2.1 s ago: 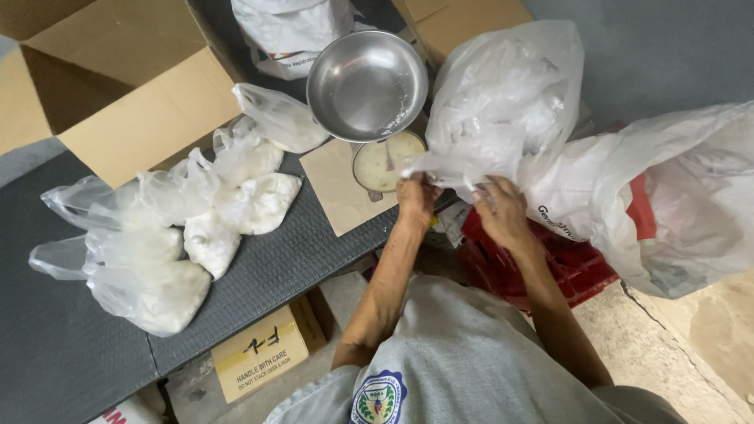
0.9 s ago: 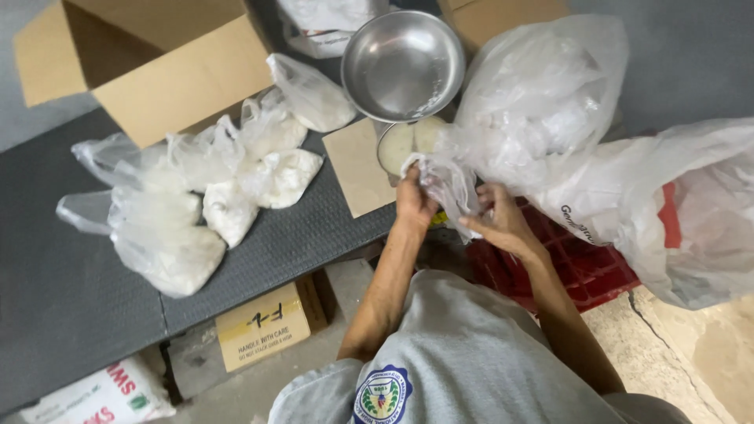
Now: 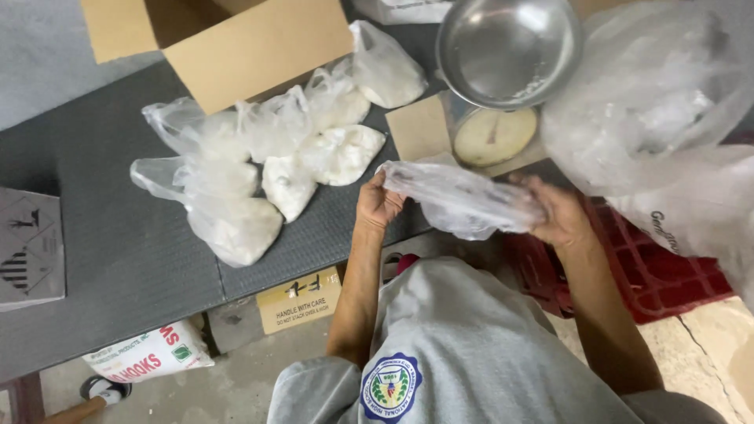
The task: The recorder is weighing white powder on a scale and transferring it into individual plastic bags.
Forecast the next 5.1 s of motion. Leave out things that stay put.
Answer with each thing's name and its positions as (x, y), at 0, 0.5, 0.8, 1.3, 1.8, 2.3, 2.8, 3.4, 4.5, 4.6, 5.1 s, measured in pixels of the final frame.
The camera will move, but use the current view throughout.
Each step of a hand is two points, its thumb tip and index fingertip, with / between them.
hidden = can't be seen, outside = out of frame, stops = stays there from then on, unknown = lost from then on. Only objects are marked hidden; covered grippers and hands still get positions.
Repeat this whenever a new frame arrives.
translucent plastic carrier bag: (462, 198) (402, 185) (388, 188) (388, 177) (408, 188) (398, 188) (355, 178) (361, 157) (357, 150) (351, 152) (368, 161)
knotted bag of white powder: (344, 154) (344, 154) (344, 154) (344, 154) (324, 151) (319, 138) (342, 134) (355, 155) (343, 152) stops
left hand: (382, 171)/(394, 167) (355, 192)/(351, 191) (317, 169)/(331, 169) (341, 185)/(349, 192) (353, 189)/(357, 197) (344, 181)/(351, 191) (329, 157)/(345, 156) (314, 164)/(334, 162) (313, 160)/(293, 137) (307, 151)/(288, 123) (344, 162)/(344, 143)
right hand: (534, 182)/(512, 182) (444, 153)/(432, 156) (427, 162)/(427, 151) (401, 166)/(388, 123) (323, 160)/(321, 117) (330, 126)/(315, 112) (354, 102)/(362, 95) (387, 141)/(389, 143) (367, 168)/(368, 158) (391, 152)/(395, 146) (387, 134)/(396, 131)

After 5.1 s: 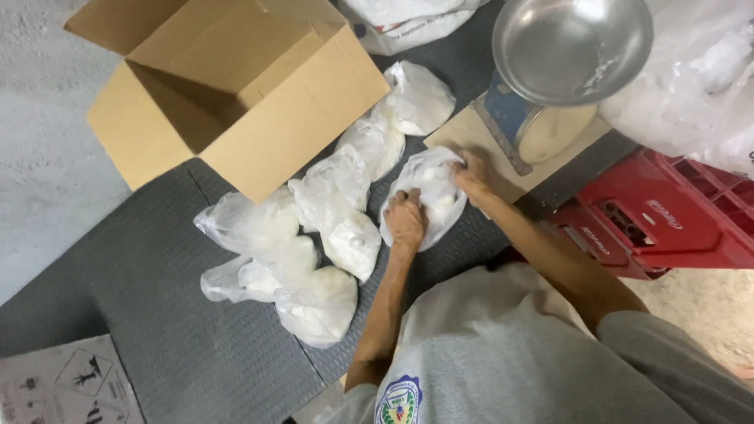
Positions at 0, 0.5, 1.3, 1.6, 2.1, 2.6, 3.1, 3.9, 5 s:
translucent plastic carrier bag: (429, 194) (419, 187) (411, 148) (411, 146) (410, 161) (421, 162) (425, 157) stops
knotted bag of white powder: (434, 203) (433, 201) (413, 168) (412, 170) (414, 179) (423, 177) (440, 168) stops
knotted bag of white powder: (353, 245) (353, 245) (353, 245) (353, 245) (353, 245) (355, 251) (434, 234) (437, 224) (437, 224)
left hand: (426, 208)/(418, 190) (415, 190)/(422, 176) (363, 177)/(366, 169) (360, 138)/(368, 128) (370, 209)/(358, 186) (351, 237)/(338, 229) (419, 216)/(411, 213) (668, 212)/(649, 199) (674, 81)/(699, 62)
right hand: (450, 162)/(455, 156) (430, 171)/(431, 155) (444, 85)/(447, 86) (411, 74)/(413, 71) (405, 132)/(399, 121) (459, 147)/(467, 115) (536, 162)/(539, 133) outside outside

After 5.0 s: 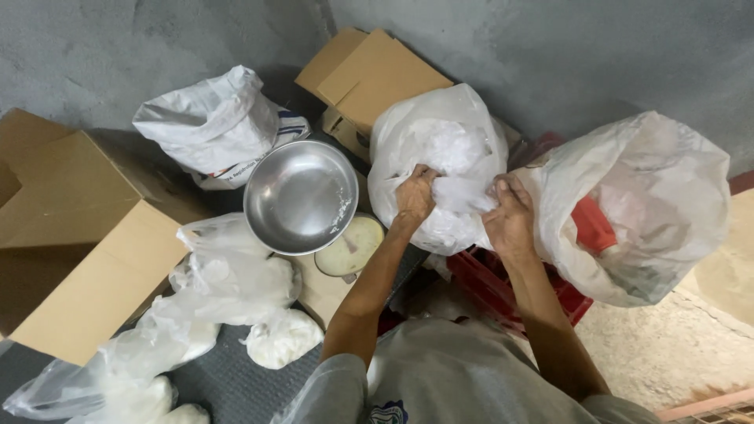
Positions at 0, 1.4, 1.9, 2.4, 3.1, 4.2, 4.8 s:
knotted bag of white powder: (283, 338) (283, 338) (283, 338) (283, 338) (283, 338) (299, 329) (297, 348)
translucent plastic carrier bag: (463, 194) (429, 232) (411, 249) (358, 284) (192, 347) (193, 375) (293, 304)
left hand: (427, 192)/(440, 177) (403, 226)/(395, 220) (352, 257)/(362, 247) (318, 295)/(308, 273) (140, 347)/(149, 342) (177, 372)/(194, 361) (270, 311)/(282, 303)
right hand: (499, 183)/(498, 183) (457, 237)/(458, 210) (467, 222)/(451, 213) (402, 280)/(393, 239) (298, 328)/(292, 316) (296, 319)/(305, 307) (303, 325)/(314, 303)

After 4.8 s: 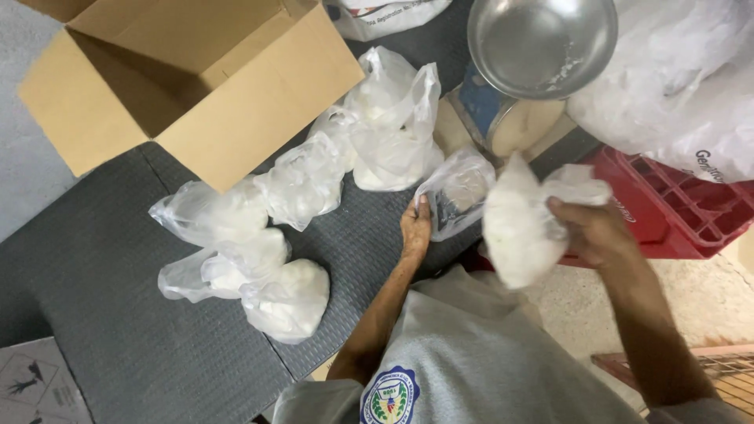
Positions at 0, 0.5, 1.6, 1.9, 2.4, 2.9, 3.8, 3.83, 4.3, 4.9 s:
knotted bag of white powder: (522, 226) (429, 210) (415, 216) (404, 222) (343, 225) (325, 234) (318, 227) stops
translucent plastic carrier bag: (456, 193) (428, 210) (406, 217) (401, 217) (337, 210) (307, 219) stops
left hand: (424, 197)/(429, 193) (399, 209)/(407, 205) (374, 214)/(372, 207) (363, 208)/(373, 212) (286, 194)/(293, 194) (266, 225)/(267, 215) (256, 198)/(243, 177) (256, 198)/(243, 177) (650, 153)/(679, 130) (722, 178)/(702, 148)
right hand: (547, 201)/(547, 184) (449, 185)/(444, 184) (447, 189)/(455, 179) (422, 189)/(416, 189) (359, 193)/(356, 198) (324, 203)/(326, 196) (424, 192)/(411, 178) (432, 193)/(419, 178) (687, 217)/(650, 181) outside/(744, 130)

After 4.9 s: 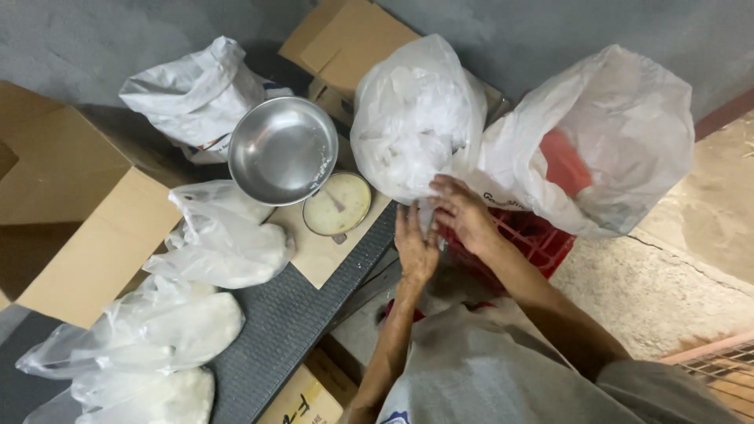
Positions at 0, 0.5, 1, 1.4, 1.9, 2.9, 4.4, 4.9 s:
translucent plastic carrier bag: hidden (438, 165) (416, 174) (424, 195) (418, 201) (394, 137) (389, 131) (396, 132)
left hand: (439, 224)/(422, 201) (411, 187)/(403, 172) (368, 176)/(368, 168) (433, 203)/(416, 176) (416, 208)/(417, 192) (384, 144)/(365, 122) (377, 134)/(371, 120) (373, 131)/(373, 120)
right hand: (447, 190)/(436, 182) (447, 145)/(445, 148) (469, 133)/(462, 135) (431, 186)/(426, 178) (426, 122)/(439, 100) (423, 140)/(427, 137) (456, 143)/(453, 135) (439, 140)/(442, 107)

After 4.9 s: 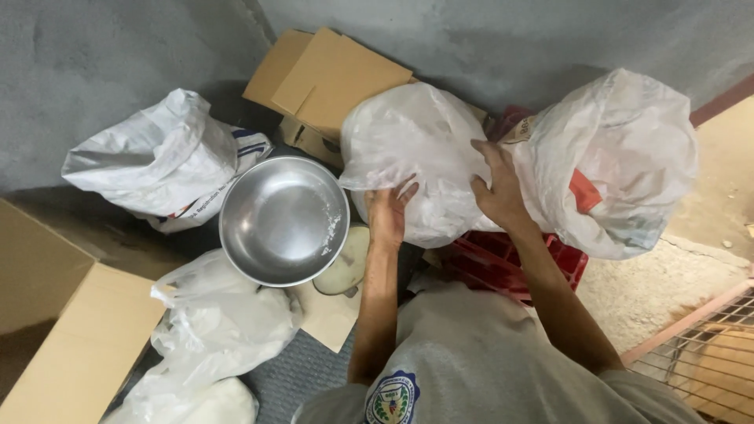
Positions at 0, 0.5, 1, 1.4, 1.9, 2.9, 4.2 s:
translucent plastic carrier bag: (418, 177) (473, 206) (548, 280) (537, 300) (541, 308) (535, 311) (523, 284)
left hand: (392, 180)/(387, 165) (449, 212)/(449, 185) (530, 294)/(514, 255) (480, 321)/(478, 312) (475, 296)/(485, 289) (477, 300)/(481, 297) (510, 299)/(493, 290)
right hand: (471, 181)/(468, 145) (510, 201)/(497, 187) (545, 266)/(544, 254) (600, 280)/(572, 278) (583, 308)/(566, 300) (575, 283)/(555, 288) (549, 278)/(533, 271)

